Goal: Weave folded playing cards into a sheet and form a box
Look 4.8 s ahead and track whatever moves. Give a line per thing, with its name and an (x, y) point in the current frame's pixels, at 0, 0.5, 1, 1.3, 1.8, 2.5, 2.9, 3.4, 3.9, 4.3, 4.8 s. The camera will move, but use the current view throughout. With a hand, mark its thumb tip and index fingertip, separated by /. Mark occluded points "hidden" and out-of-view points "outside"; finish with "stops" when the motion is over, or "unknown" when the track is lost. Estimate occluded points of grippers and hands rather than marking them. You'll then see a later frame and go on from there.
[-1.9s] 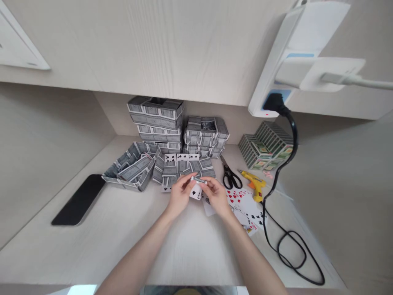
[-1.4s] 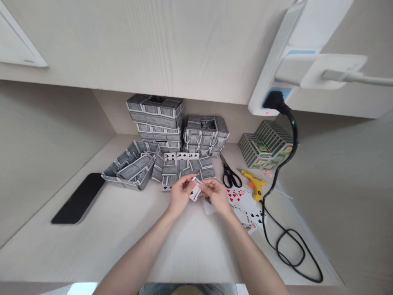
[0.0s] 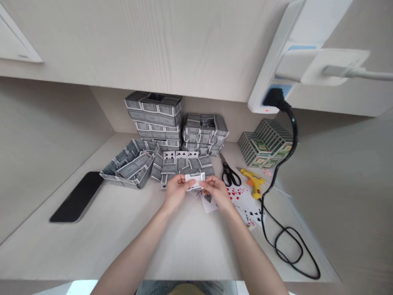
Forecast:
folded grey-backed playing card unit: (195, 181) (196, 185) (194, 181) (194, 183) (193, 186) (194, 188) (193, 191) (194, 194) (194, 190) (195, 192) (196, 194)
left hand: (196, 181)/(191, 180) (198, 184)/(193, 185) (188, 175)/(191, 180) (188, 176)/(190, 179) (189, 180)/(190, 178) (191, 180)/(192, 180) (188, 182)/(192, 183) (189, 184)/(193, 186) (191, 180)/(192, 180) (192, 180)/(192, 189) (198, 185)/(195, 192)
right hand: (201, 183)/(206, 184) (205, 180)/(204, 181) (201, 182)/(202, 180) (197, 183)/(200, 178) (199, 183)/(198, 184) (201, 182)/(199, 183) (200, 186)/(200, 186) (199, 181)/(187, 194) (198, 183)/(197, 189) (198, 186)/(197, 193) (197, 188)/(199, 198)

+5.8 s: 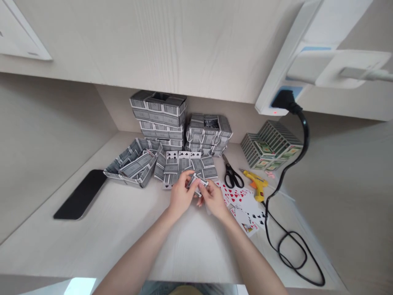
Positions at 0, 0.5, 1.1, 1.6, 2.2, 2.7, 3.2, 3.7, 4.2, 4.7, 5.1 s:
folded grey-backed playing card unit: (197, 184) (200, 187) (198, 186) (200, 186) (205, 178) (206, 179) (202, 182) (201, 184) (203, 184) (204, 181) (209, 181)
left hand: (197, 181)/(195, 175) (197, 183)/(198, 175) (191, 179)/(194, 171) (193, 181)/(199, 178) (196, 181)/(193, 179) (204, 191)/(200, 189) (198, 194)/(200, 190) (198, 195)/(200, 190) (205, 195)/(203, 196) (199, 181)/(198, 176) (203, 191)/(203, 175)
right hand: (199, 184)/(199, 187) (202, 185)/(200, 182) (200, 191)/(197, 182) (201, 187)/(197, 187) (214, 177)/(207, 174) (213, 178)/(206, 179) (206, 183)/(203, 176) (203, 186)/(201, 181) (205, 187)/(203, 184) (202, 191)/(207, 174) (204, 189)/(210, 169)

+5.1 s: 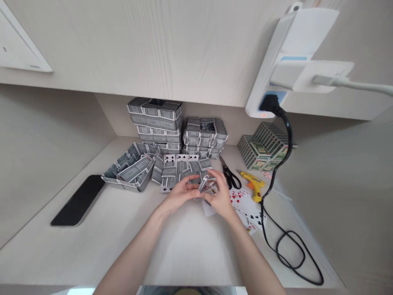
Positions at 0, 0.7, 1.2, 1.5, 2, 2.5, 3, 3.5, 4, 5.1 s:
folded grey-backed playing card unit: (206, 184) (199, 183) (200, 186) (200, 186) (198, 181) (199, 181) (196, 189) (197, 188) (181, 171) (178, 174)
left hand: (200, 194)/(200, 178) (195, 192)/(198, 176) (195, 194)/(200, 178) (195, 195)/(201, 179) (193, 191)/(200, 176) (196, 183)/(195, 174) (192, 180)/(193, 190) (198, 185)/(195, 196) (184, 176)/(183, 176) (176, 176)/(172, 168)
right hand: (201, 192)/(207, 171) (204, 184)/(202, 181) (205, 184)/(205, 185) (205, 182)/(207, 187) (198, 188)/(198, 185) (204, 182)/(202, 184) (197, 190)/(198, 189) (206, 181)/(204, 184) (213, 184)/(217, 182) (207, 199)/(209, 191)

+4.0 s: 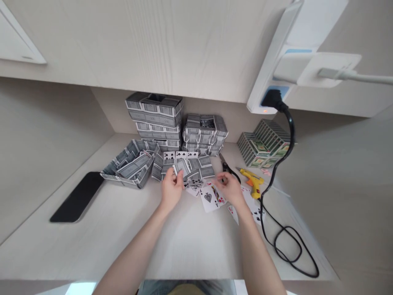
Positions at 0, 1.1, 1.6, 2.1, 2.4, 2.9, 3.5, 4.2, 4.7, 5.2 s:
ace of spades card: (209, 198) (208, 196) (221, 181) (221, 181) (221, 178) (206, 184) (202, 185) (200, 185) stops
hearts face card: hidden (211, 206) (212, 201) (212, 199) (210, 196) (198, 190) (199, 183) stops
left hand: (183, 173)/(182, 173) (175, 173)/(171, 165) (210, 204)/(212, 195) (213, 212)/(213, 190) (210, 207)/(211, 185) (190, 178)/(193, 177) (196, 179)/(193, 182) (194, 177)/(192, 187) (196, 184)/(198, 181) (194, 181)/(194, 186)
right hand: (212, 180)/(217, 179) (206, 196)/(209, 188) (225, 173)/(225, 176) (225, 175)/(225, 175) (227, 173)/(227, 173) (206, 182)/(206, 184) (204, 183)/(206, 187) stops

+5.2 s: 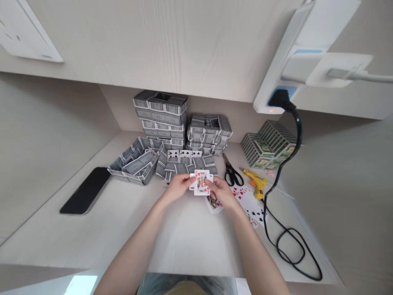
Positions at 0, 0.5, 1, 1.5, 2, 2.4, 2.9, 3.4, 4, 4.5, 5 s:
right hand: (206, 181)/(209, 186) (205, 182)/(207, 187) (206, 181)/(207, 185) (207, 180)/(207, 182) (207, 180)/(208, 183) (206, 180)/(207, 184) (204, 181)/(206, 185) (205, 181)/(207, 184) (203, 185)/(207, 188) (202, 184)/(205, 186) (199, 184)/(200, 183)

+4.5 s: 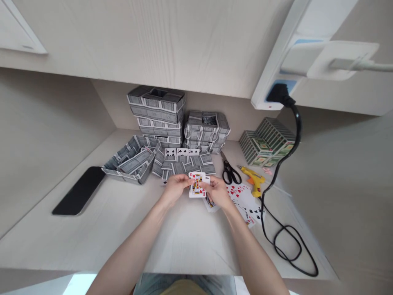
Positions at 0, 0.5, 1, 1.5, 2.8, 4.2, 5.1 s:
hearts face card: (197, 184) (196, 183) (197, 183) (203, 179) stops
left hand: (197, 180)/(191, 184) (193, 176)/(191, 186) (193, 175)/(193, 186) (201, 179)/(199, 190) (197, 179)/(194, 189) (200, 184)/(204, 178) (199, 184)/(203, 181)
right hand: (199, 183)/(202, 186) (196, 184)/(198, 182) (199, 181)/(201, 183) (205, 178)/(205, 181) (203, 176)/(204, 182) (208, 178)/(207, 179) (209, 178)/(206, 176)

